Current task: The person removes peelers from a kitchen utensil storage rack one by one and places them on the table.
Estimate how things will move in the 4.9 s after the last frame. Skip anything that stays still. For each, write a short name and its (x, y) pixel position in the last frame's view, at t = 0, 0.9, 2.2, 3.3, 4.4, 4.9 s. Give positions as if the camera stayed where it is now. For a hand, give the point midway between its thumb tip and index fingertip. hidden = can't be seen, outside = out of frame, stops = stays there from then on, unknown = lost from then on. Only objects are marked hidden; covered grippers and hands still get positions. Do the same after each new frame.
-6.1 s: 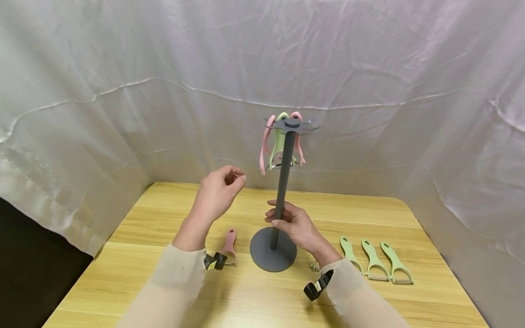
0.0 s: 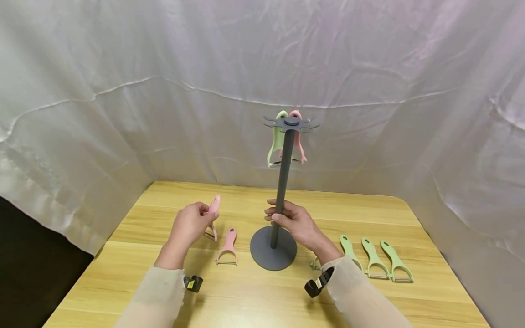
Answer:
pink peeler: (212, 218) (205, 243) stops
left hand: (215, 213) (209, 241) (210, 243) (207, 238) (207, 236) (209, 243)

